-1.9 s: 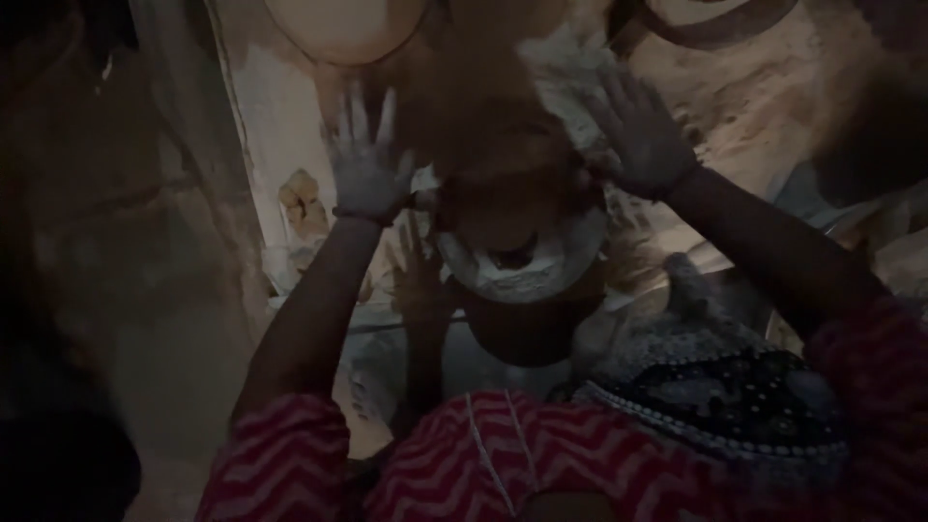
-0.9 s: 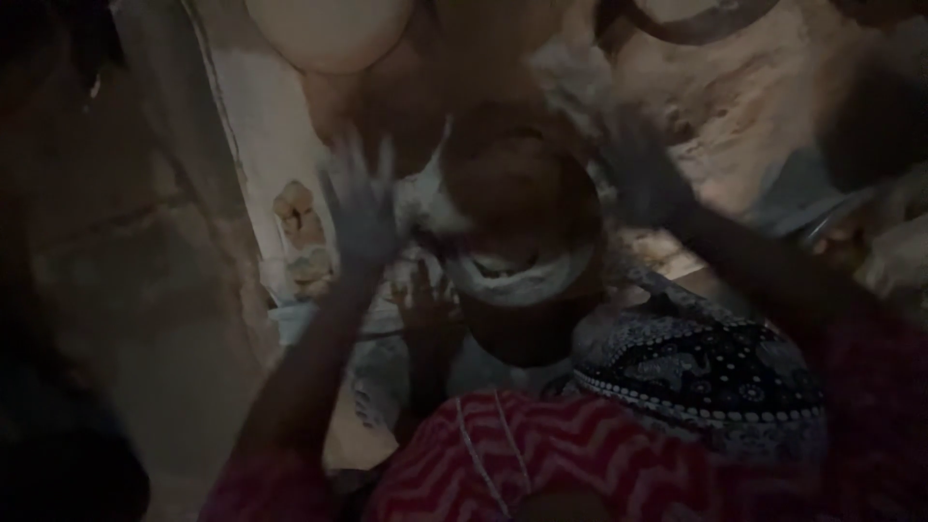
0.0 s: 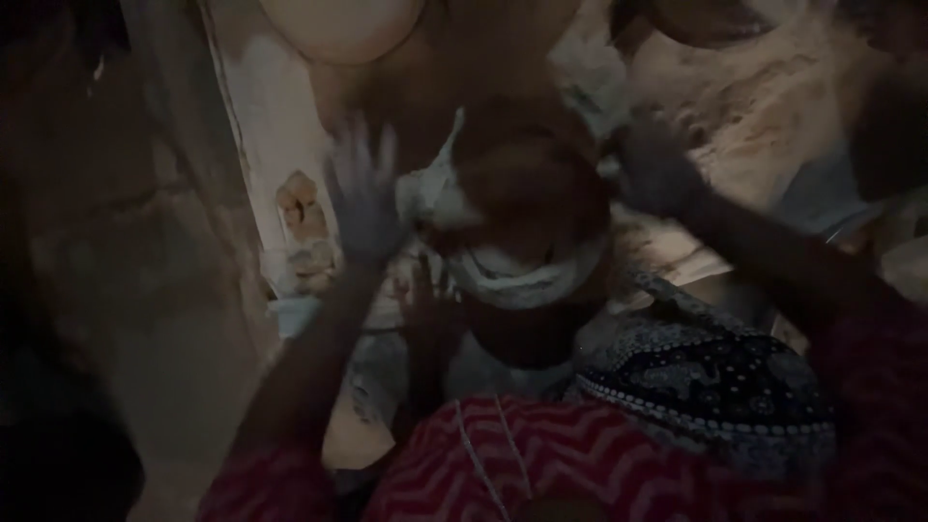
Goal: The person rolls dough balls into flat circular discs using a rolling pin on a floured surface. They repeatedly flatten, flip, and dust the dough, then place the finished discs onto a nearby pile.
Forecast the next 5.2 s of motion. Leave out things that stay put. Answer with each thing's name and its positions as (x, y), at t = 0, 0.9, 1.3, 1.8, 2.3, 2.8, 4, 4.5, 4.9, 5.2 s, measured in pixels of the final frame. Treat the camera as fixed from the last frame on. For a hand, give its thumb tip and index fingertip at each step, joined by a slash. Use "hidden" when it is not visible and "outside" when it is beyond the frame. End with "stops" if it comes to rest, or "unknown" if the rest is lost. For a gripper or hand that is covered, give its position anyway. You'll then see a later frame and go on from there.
wooden rolling pin: (510, 218) (530, 268) (505, 330) (531, 337) (531, 299) (517, 224) (532, 307) (525, 309) (524, 255) (519, 214)
piece of dough: (510, 210) (527, 197) (515, 233) (515, 263) (510, 244) (502, 237) (525, 199) (508, 218) stops
left hand: (414, 194)/(388, 142) (499, 197)/(486, 188) (505, 217)/(525, 202) (541, 293)/(557, 257) (501, 282)/(509, 244) (418, 197)/(405, 148) (568, 210)/(586, 167) (542, 258)/(543, 224) (425, 244)/(401, 185) (407, 184)/(398, 137)
right hand: (601, 178)/(607, 142) (604, 289)/(607, 273) (577, 324)/(579, 308) (582, 338)/(582, 317) (600, 311)/(601, 293) (613, 192)/(615, 152) (602, 308)/(583, 287) (597, 309)/(580, 286) (623, 229)/(622, 214) (626, 176)/(631, 148)

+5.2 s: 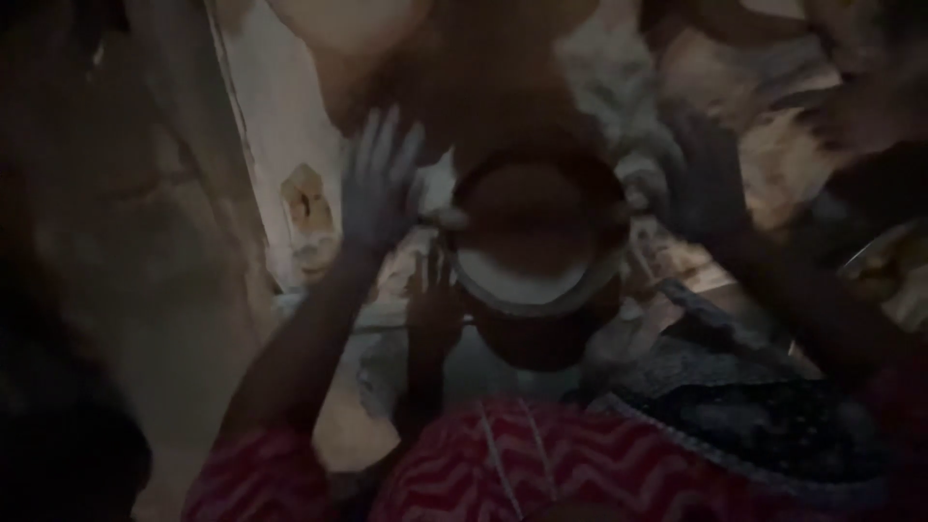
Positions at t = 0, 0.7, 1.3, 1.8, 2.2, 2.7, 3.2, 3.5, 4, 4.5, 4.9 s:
wooden rolling pin: (534, 219) (540, 277) (550, 295) (535, 235) (535, 176) (540, 297) (550, 285) (528, 157) (527, 167) (553, 284) (557, 292)
piece of dough: (525, 235) (525, 235) (528, 223) (534, 235) (534, 235) (528, 219) (541, 226) (534, 223) (534, 223) (535, 202) (545, 212)
left hand: (422, 183)/(416, 135) (449, 277)/(435, 222) (576, 247)/(550, 244) (440, 182)/(423, 117) (435, 130)/(412, 60) (521, 284)/(558, 246) (538, 258)/(525, 226) (415, 112)/(383, 49) (433, 155)/(402, 93) (531, 258)/(551, 210) (585, 244)/(555, 226)
right hand: (643, 186)/(650, 159) (633, 280)/(619, 242) (627, 292)/(622, 280) (641, 195)/(645, 161) (646, 163)/(653, 100) (636, 286)/(630, 275) (635, 276)/(632, 263) (626, 122)/(644, 103) (632, 143)/(637, 85) (647, 288)/(643, 277) (645, 286)/(637, 279)

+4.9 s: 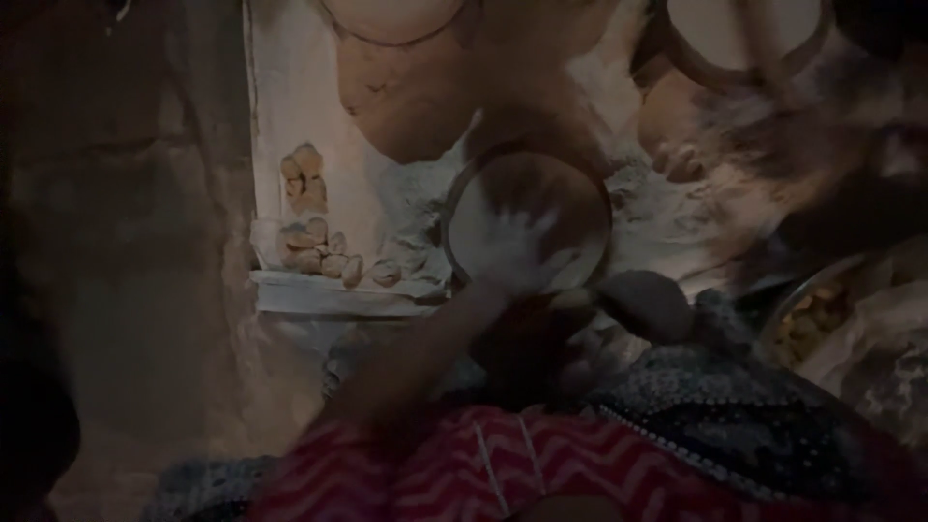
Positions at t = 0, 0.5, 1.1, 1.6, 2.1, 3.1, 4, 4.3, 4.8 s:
wooden rolling pin: (531, 303) (502, 243) (505, 235) (534, 328) (529, 271) (528, 303) stops
piece of dough: (526, 223) (527, 237) (527, 237) (518, 226) (527, 230) (526, 213) (564, 166) (539, 144) (522, 178)
left hand: (562, 258)/(535, 238) (411, 204)/(389, 151) (457, 189)/(439, 128) (544, 273)/(587, 234) (471, 234)/(437, 170) (486, 186)/(474, 167) (523, 127)/(539, 109) (505, 117)/(526, 98) (446, 153)/(469, 134)
right hand: (614, 302)/(607, 294) (612, 200)/(616, 171) (636, 194)/(638, 167) (619, 340)/(617, 326) (625, 269)/(630, 249) (609, 278)/(602, 268) (549, 161)/(547, 120) (542, 162)/(534, 117) (551, 137)/(532, 116)

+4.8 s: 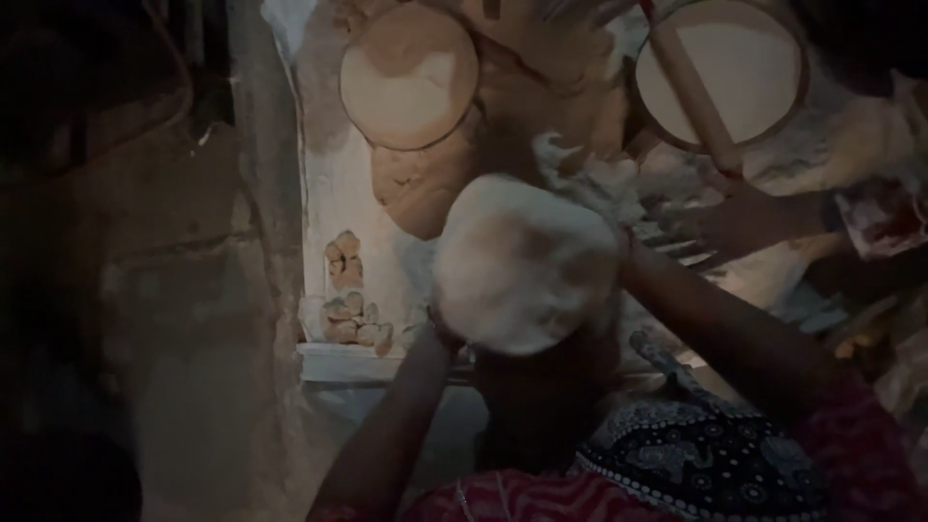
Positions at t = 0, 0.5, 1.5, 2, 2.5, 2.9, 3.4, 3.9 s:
piece of dough: (525, 264) (459, 228) (435, 225) (358, 63) (403, 53) (420, 72) stops
left hand: (461, 245)/(483, 226) (437, 204)/(460, 183) (387, 192)/(410, 174) (382, 76)/(342, 35) (419, 34)/outside (449, 10)/(442, 16) (402, 67)/(374, 10) (407, 65)/(361, 26)
right hand: (557, 223)/(539, 206) (660, 260)/(645, 254) (700, 311)/(689, 310) (692, 303)/(682, 301) (684, 294)/(677, 299) (680, 293)/(672, 298) (680, 301)/(670, 304) (680, 298)/(668, 306)

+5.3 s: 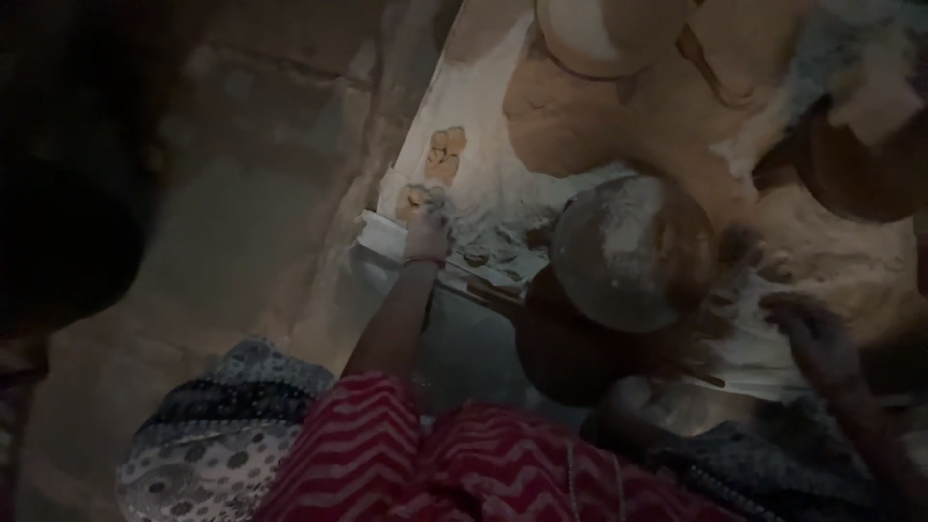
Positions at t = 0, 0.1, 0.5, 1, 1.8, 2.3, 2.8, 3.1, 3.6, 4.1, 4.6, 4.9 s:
wooden rolling pin: (587, 332) (587, 332) (587, 332) (587, 332) (587, 332) (587, 332) (587, 332) (587, 332) (580, 382) (548, 362) (584, 307) (599, 302)
piece of dough: (438, 215) (445, 222) (570, 237) (709, 265) (689, 296) (717, 294) (526, 184) (537, 189) (577, 218) (674, 270) (728, 278) (728, 278)
left hand: (450, 225)/(447, 225) (443, 212)/(446, 217) (538, 197)/(546, 207) (626, 210)/(644, 228) (602, 210)/(638, 224) (612, 230)/(650, 232) (509, 201)/(506, 185) (538, 222)/(529, 185) (560, 232)/(564, 212) (625, 343)/(637, 287) (559, 249)/(574, 192) (570, 239)/(590, 182)
right hand: (775, 312)/(764, 302) (775, 286)/(768, 274) (593, 271)/(586, 215) (605, 236)/(623, 179) (600, 247)/(641, 197) (600, 248)/(594, 226) (748, 307)/(746, 292) (706, 402)/(702, 377) (683, 415)/(674, 398) (656, 401)/(661, 390) (703, 328)/(733, 289) (712, 324)/(754, 277)

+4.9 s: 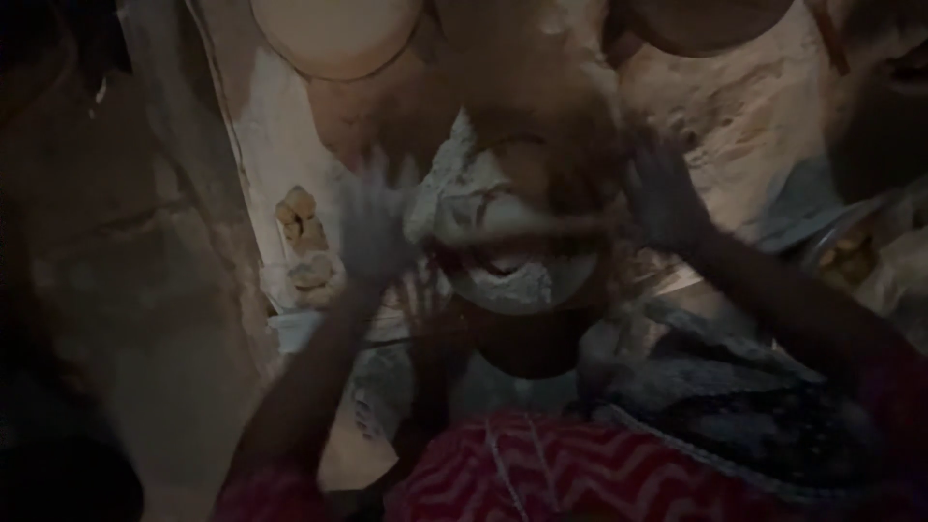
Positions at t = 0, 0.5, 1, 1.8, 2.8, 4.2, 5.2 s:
wooden rolling pin: (522, 233) (525, 268) (532, 283) (511, 177) (532, 275) (523, 345) (527, 305)
piece of dough: (505, 229) (505, 229) (505, 229) (505, 229) (515, 201) (493, 191) (517, 235)
left hand: (425, 222)/(403, 161) (431, 242)/(414, 191) (427, 249)/(407, 193) (405, 148)/(375, 96) (485, 203)/(481, 172) (529, 243)/(547, 206) (428, 293)/(415, 242)
right hand: (603, 218)/(618, 149) (621, 247)/(610, 186) (621, 240)/(613, 178) (611, 171)/(609, 113) (613, 287)/(603, 264) (613, 343)/(595, 313) (628, 292)/(632, 246)

